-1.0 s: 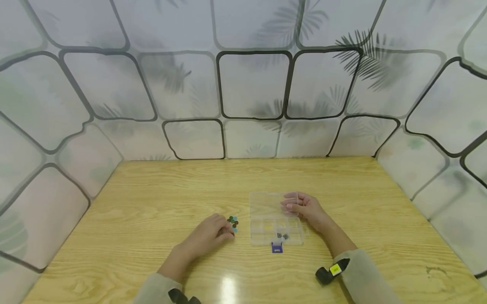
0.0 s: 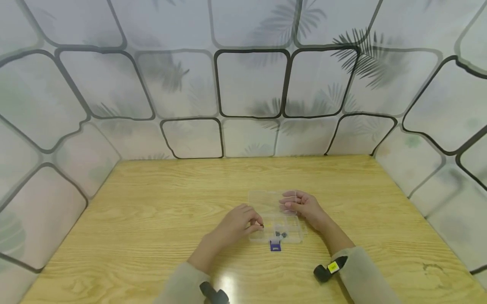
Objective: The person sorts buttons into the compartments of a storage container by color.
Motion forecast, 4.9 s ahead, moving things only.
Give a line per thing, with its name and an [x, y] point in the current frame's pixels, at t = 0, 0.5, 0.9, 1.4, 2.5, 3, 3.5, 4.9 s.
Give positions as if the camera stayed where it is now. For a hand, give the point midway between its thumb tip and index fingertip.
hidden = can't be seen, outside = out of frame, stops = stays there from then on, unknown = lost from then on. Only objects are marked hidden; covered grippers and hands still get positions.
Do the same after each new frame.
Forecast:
dark brown button: [262, 225] [268, 236] stops
yellow button: hidden hidden hidden hidden [229, 231] [229, 231] [227, 230] [267, 222]
left hand: [262, 227] [270, 228] [261, 226] [243, 225] [227, 227] [227, 227] [226, 227] [265, 219]

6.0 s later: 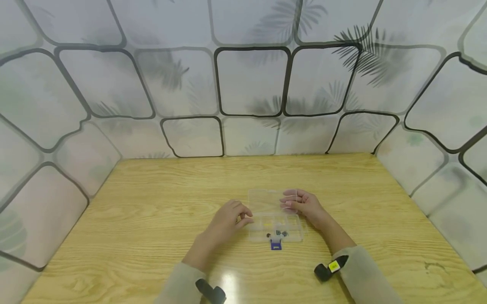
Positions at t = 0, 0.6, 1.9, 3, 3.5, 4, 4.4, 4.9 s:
yellow button: hidden hidden [231, 231] [239, 225] [256, 221] [269, 218] stops
left hand: [252, 218] [234, 223] [231, 232] [238, 225] [255, 221] [268, 217] [268, 217] [259, 215]

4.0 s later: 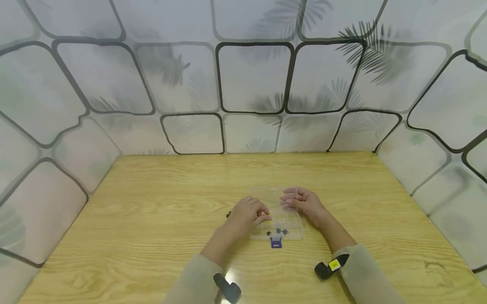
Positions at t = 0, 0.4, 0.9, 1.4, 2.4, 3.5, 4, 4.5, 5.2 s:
left hand: [269, 215] [269, 215] [260, 214] [239, 208] [231, 220] stops

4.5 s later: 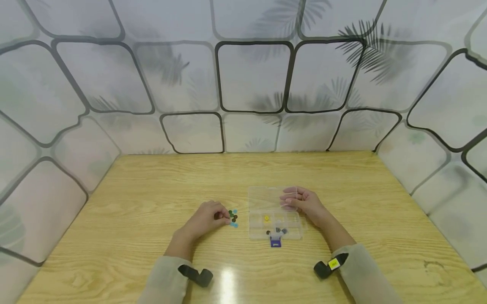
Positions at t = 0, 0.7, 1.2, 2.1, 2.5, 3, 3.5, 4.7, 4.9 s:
left hand: [231, 220] [230, 221] [231, 222] [231, 222] [231, 222] [237, 213] [239, 214] stops

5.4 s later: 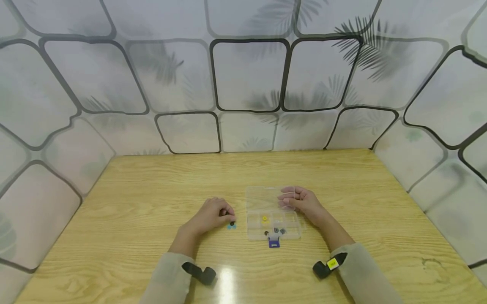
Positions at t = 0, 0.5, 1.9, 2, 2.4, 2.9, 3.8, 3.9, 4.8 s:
white button: hidden hidden [258, 205] [258, 205] hidden hidden hidden hidden [244, 206]
left hand: [235, 218] [236, 218] [249, 200] [252, 200] [259, 204] [261, 205] [254, 204] [250, 203] [244, 206]

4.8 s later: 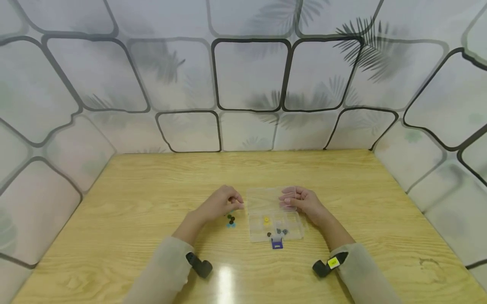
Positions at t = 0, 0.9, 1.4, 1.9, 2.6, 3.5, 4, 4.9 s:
white button: [243, 205] [282, 212] [279, 221] stops
left hand: [243, 206] [280, 213] [283, 215] [272, 206] [238, 198] [225, 212] stops

